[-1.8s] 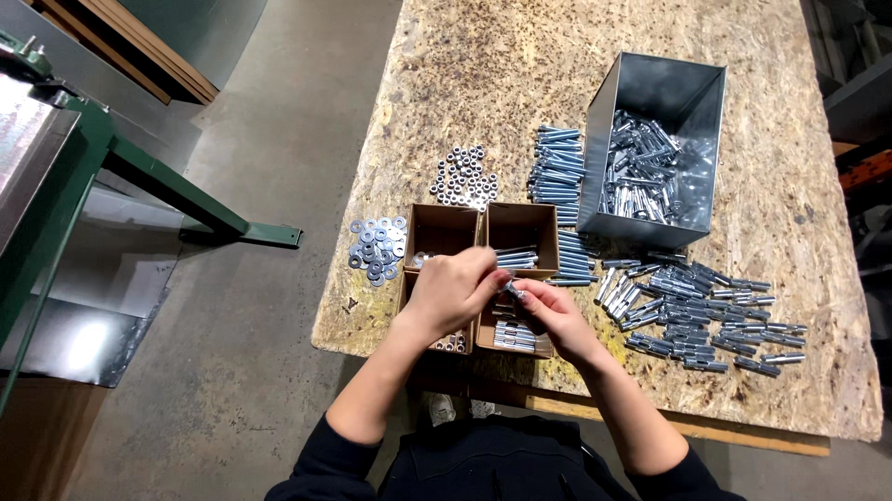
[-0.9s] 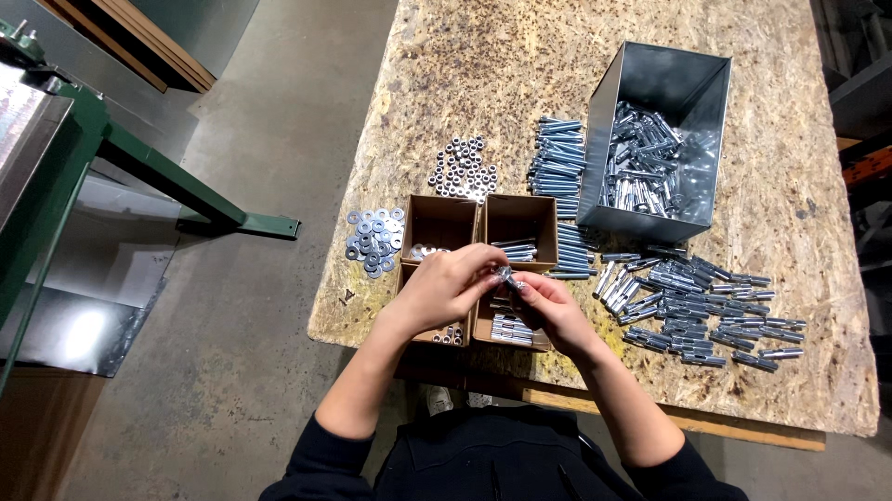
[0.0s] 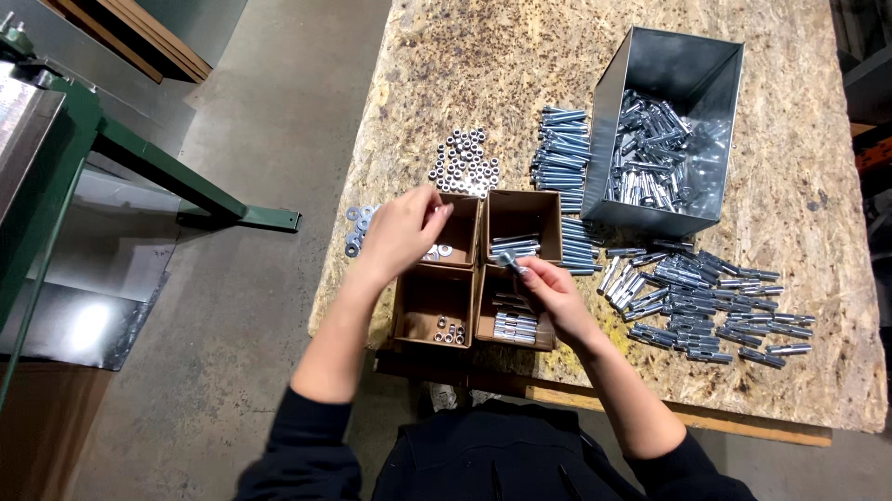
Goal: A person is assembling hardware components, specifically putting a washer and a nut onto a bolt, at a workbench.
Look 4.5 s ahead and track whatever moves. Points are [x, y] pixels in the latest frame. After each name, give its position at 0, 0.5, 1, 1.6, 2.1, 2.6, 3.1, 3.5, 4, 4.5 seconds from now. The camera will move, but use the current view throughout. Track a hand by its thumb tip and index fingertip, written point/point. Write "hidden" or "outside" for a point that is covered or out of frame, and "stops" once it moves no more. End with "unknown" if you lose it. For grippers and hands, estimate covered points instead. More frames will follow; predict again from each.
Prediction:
threaded steel bolt: [514, 266] [560, 263] [542, 268] [490, 268] [549, 255] [537, 252] [531, 271] [606, 275] [610, 297] [573, 257]
metal anchor sleeve: [514, 266] [560, 263] [542, 268] [491, 269] [549, 255] [537, 252] [512, 253] hidden hidden hidden
flat steel washer: [506, 259] [552, 252] [533, 258] [479, 256] hidden hidden hidden hidden hidden hidden
left hand: [452, 216]/[443, 218] [449, 265]/[447, 256] [440, 314]/[441, 311] [481, 267]/[491, 246] [444, 240]/[444, 238] [458, 233]/[455, 225] [502, 255]/[505, 244] [506, 285]/[513, 282] [526, 291]/[528, 295] [510, 266]/[514, 259]
right hand: [522, 269]/[504, 269] [566, 263]/[547, 261] [551, 269]/[531, 270] [499, 269]/[482, 274] [559, 259]/[539, 257] [548, 253]/[528, 253] [547, 263]/[524, 265] [617, 278]/[598, 272] [621, 300]/[601, 292] [567, 274]/[558, 256]

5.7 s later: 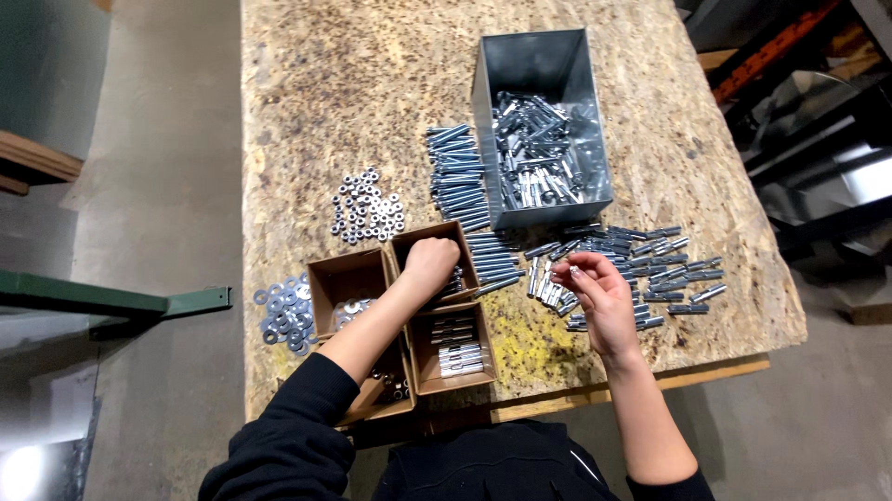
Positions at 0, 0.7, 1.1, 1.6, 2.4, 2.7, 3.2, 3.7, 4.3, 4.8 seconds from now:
threaded steel bolt: hidden hidden hidden hidden [559, 195] [500, 285] [448, 336] [423, 353] [429, 352] [425, 359]
metal anchor sleeve: hidden hidden hidden hidden [563, 193] [504, 283] [452, 335] [425, 354] [430, 352] [425, 359]
flat steel washer: hidden hidden hidden hidden hidden [472, 305] [416, 341] [407, 351] [413, 349] [409, 356]
steel hex nut: hidden hidden hidden hidden hidden [467, 308] [409, 342] [408, 346] [406, 352] [405, 353]
left hand: [446, 258]/[447, 257] [451, 230]/[443, 231] [454, 210]/[451, 211] [433, 195]/[436, 195] [382, 278]/[387, 275] [381, 319]/[384, 315] [412, 357]/[411, 332] [401, 359]/[404, 342] [402, 357]/[401, 340] [393, 348]/[399, 346]
right hand: [576, 271]/[575, 254] [550, 178]/[551, 164] [553, 176]/[537, 164] [538, 163]/[535, 163] [554, 203]/[557, 188] [501, 286]/[499, 276] [458, 336]/[455, 321] [441, 353]/[427, 337] [444, 346]/[427, 333] [433, 356]/[415, 343]

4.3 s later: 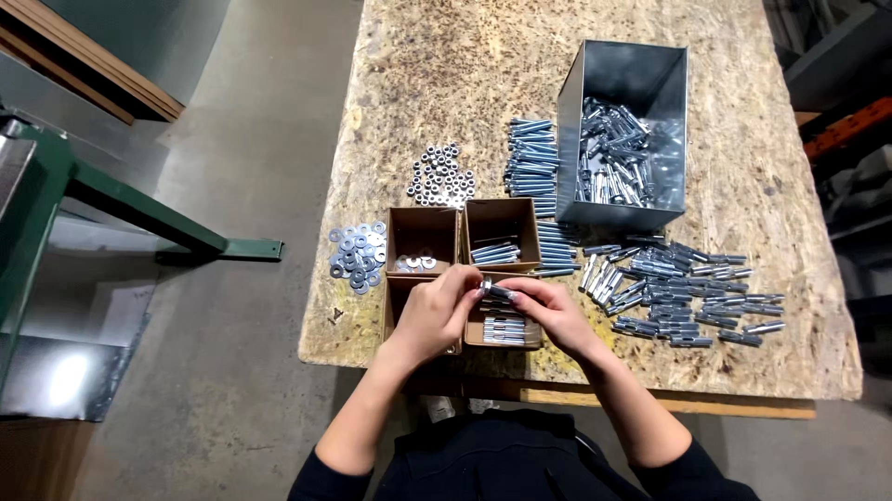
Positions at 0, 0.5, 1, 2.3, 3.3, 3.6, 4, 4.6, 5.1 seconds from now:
threaded steel bolt: [500, 294] [498, 297] [494, 293] [489, 296] [502, 285] [513, 281] [497, 286] [480, 263] [522, 260]
metal anchor sleeve: [502, 294] [498, 297] [494, 293] [489, 296] [502, 285] [513, 281] [497, 286] [480, 263] [522, 260]
flat steel washer: [486, 288] [484, 291] [480, 287] [476, 289] [490, 279] [501, 274] [485, 281] [431, 242] hidden
left hand: [478, 290]/[479, 276] [471, 280]/[474, 283] [474, 287]/[473, 277] [467, 294]/[467, 281] [410, 249]/[405, 245] [441, 325]/[442, 315] [439, 309]/[443, 301] [440, 253]/[439, 234] [436, 249]/[429, 244]
right hand: [514, 292]/[500, 279] [506, 295]/[491, 282] [505, 292]/[487, 280] [503, 298]/[485, 290] [517, 288]/[499, 280] [528, 286]/[510, 277] [512, 290]/[494, 281] [495, 266]/[477, 258] [539, 266]/[522, 257]

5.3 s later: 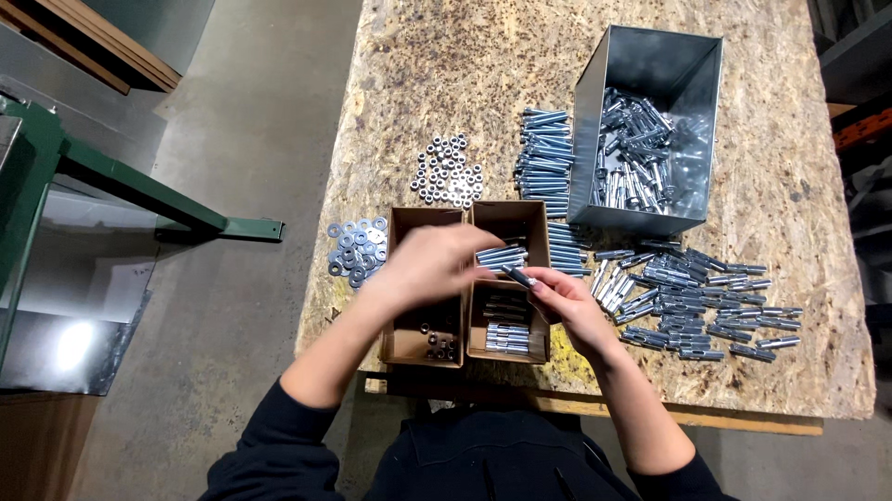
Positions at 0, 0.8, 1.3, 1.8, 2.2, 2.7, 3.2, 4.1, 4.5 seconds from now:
threaded steel bolt: [519, 277] [604, 286] [585, 286] [514, 256] [520, 240] hidden hidden hidden hidden
left hand: [487, 269]/[485, 250] [507, 304]/[512, 311] [492, 271]/[498, 271] [510, 255]/[511, 239] [493, 241]/[492, 246] [502, 240]/[502, 244] [560, 218]/[546, 217] [614, 207]/[604, 208] [611, 205]/[600, 207]
right hand: [537, 283]/[517, 272] [619, 290]/[604, 287] [598, 300]/[586, 285] [526, 272]/[523, 241] [582, 253]/[589, 220] [689, 236]/[696, 220] [661, 190]/[661, 175] [649, 157]/[646, 154] [619, 175]/[636, 154]

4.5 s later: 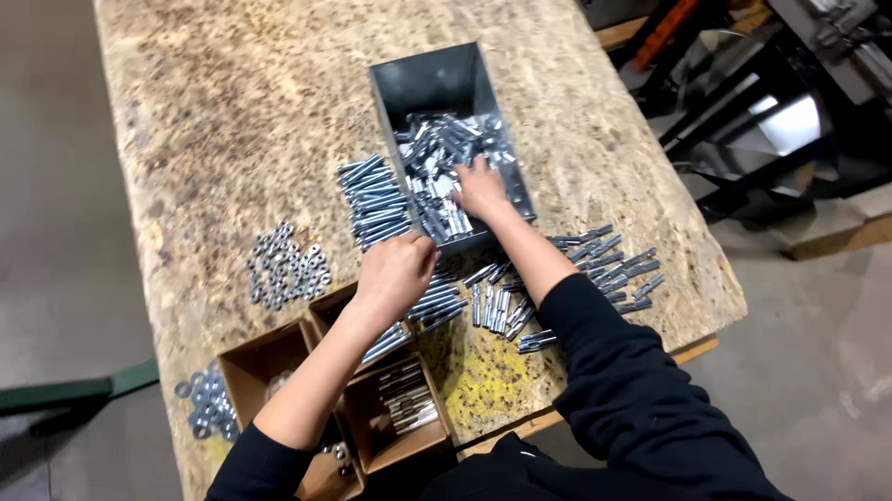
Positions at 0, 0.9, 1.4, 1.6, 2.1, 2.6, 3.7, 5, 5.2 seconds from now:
threaded steel bolt: hidden [477, 235] [447, 350] [409, 375] [328, 460] [332, 459] [314, 459] [367, 406] [364, 413]
metal anchor sleeve: hidden [477, 235] [448, 352] [411, 377] [329, 460] [333, 458] [314, 459] [367, 406] [364, 413]
flat steel washer: hidden hidden [434, 337] [395, 369] [313, 464] [316, 459] [297, 462] [354, 402] [350, 412]
steel hex nut: hidden hidden [429, 335] [387, 374] [300, 478] [296, 483] hidden hidden hidden
left hand: [434, 258]/[428, 260] [423, 277]/[421, 256] [423, 343]/[420, 331] [389, 383]/[382, 368] [288, 473]/[301, 467] [284, 494]/[291, 474] [281, 440]/[294, 486] [339, 434]/[328, 418] [336, 443]/[322, 427]
right hand: [454, 194]/[460, 169] [470, 226]/[466, 217] [462, 364]/[444, 358] [428, 380]/[409, 377] [344, 456]/[326, 455] [347, 457]/[329, 456] [331, 457]/[316, 451] [380, 411]/[363, 405] [379, 416]/[364, 411]

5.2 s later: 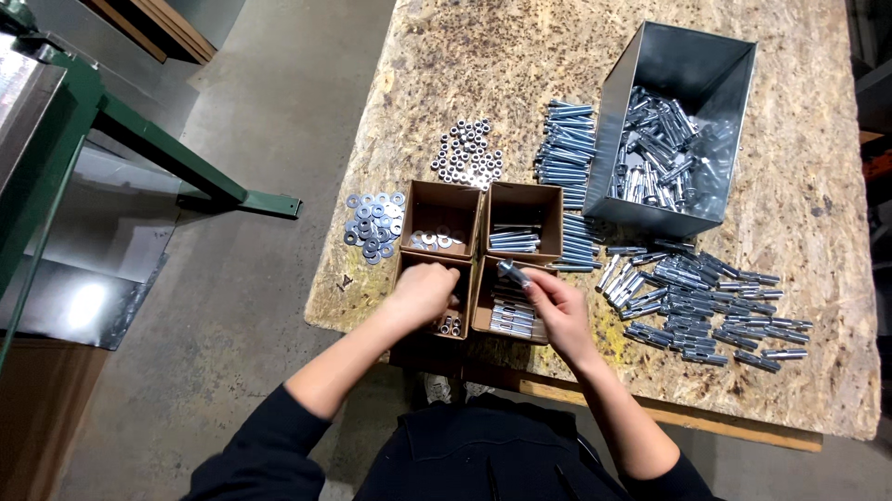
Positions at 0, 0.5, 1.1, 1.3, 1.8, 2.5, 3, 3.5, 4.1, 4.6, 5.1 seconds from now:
threaded steel bolt: [516, 274] [500, 270] [535, 264] [524, 264] [577, 269] [601, 277] [584, 267] [575, 265] [536, 200] hidden hidden
metal anchor sleeve: [516, 274] [500, 270] [535, 264] [524, 264] [520, 247] [527, 286] [531, 306] hidden hidden hidden hidden
flat steel washer: [506, 267] [471, 242] hidden hidden hidden hidden hidden hidden hidden hidden hidden
left hand: [453, 300]/[448, 283] [472, 255]/[479, 234] [440, 222]/[442, 220] [492, 247]/[494, 227] [513, 251]/[509, 239] [519, 264]/[517, 259] [508, 304]/[511, 304] [512, 286]/[511, 290] [554, 192]/[546, 192] [525, 223]/[522, 223] [525, 222]/[521, 222]
right hand: [526, 284]/[516, 273] [513, 280]/[502, 268] [548, 272]/[536, 261] [540, 272]/[531, 259] [591, 281]/[579, 269] [616, 289]/[604, 274] [606, 277]/[592, 264] [591, 277]/[578, 259] [630, 253]/[647, 230] [680, 272]/[695, 255] [679, 255]/[688, 240]

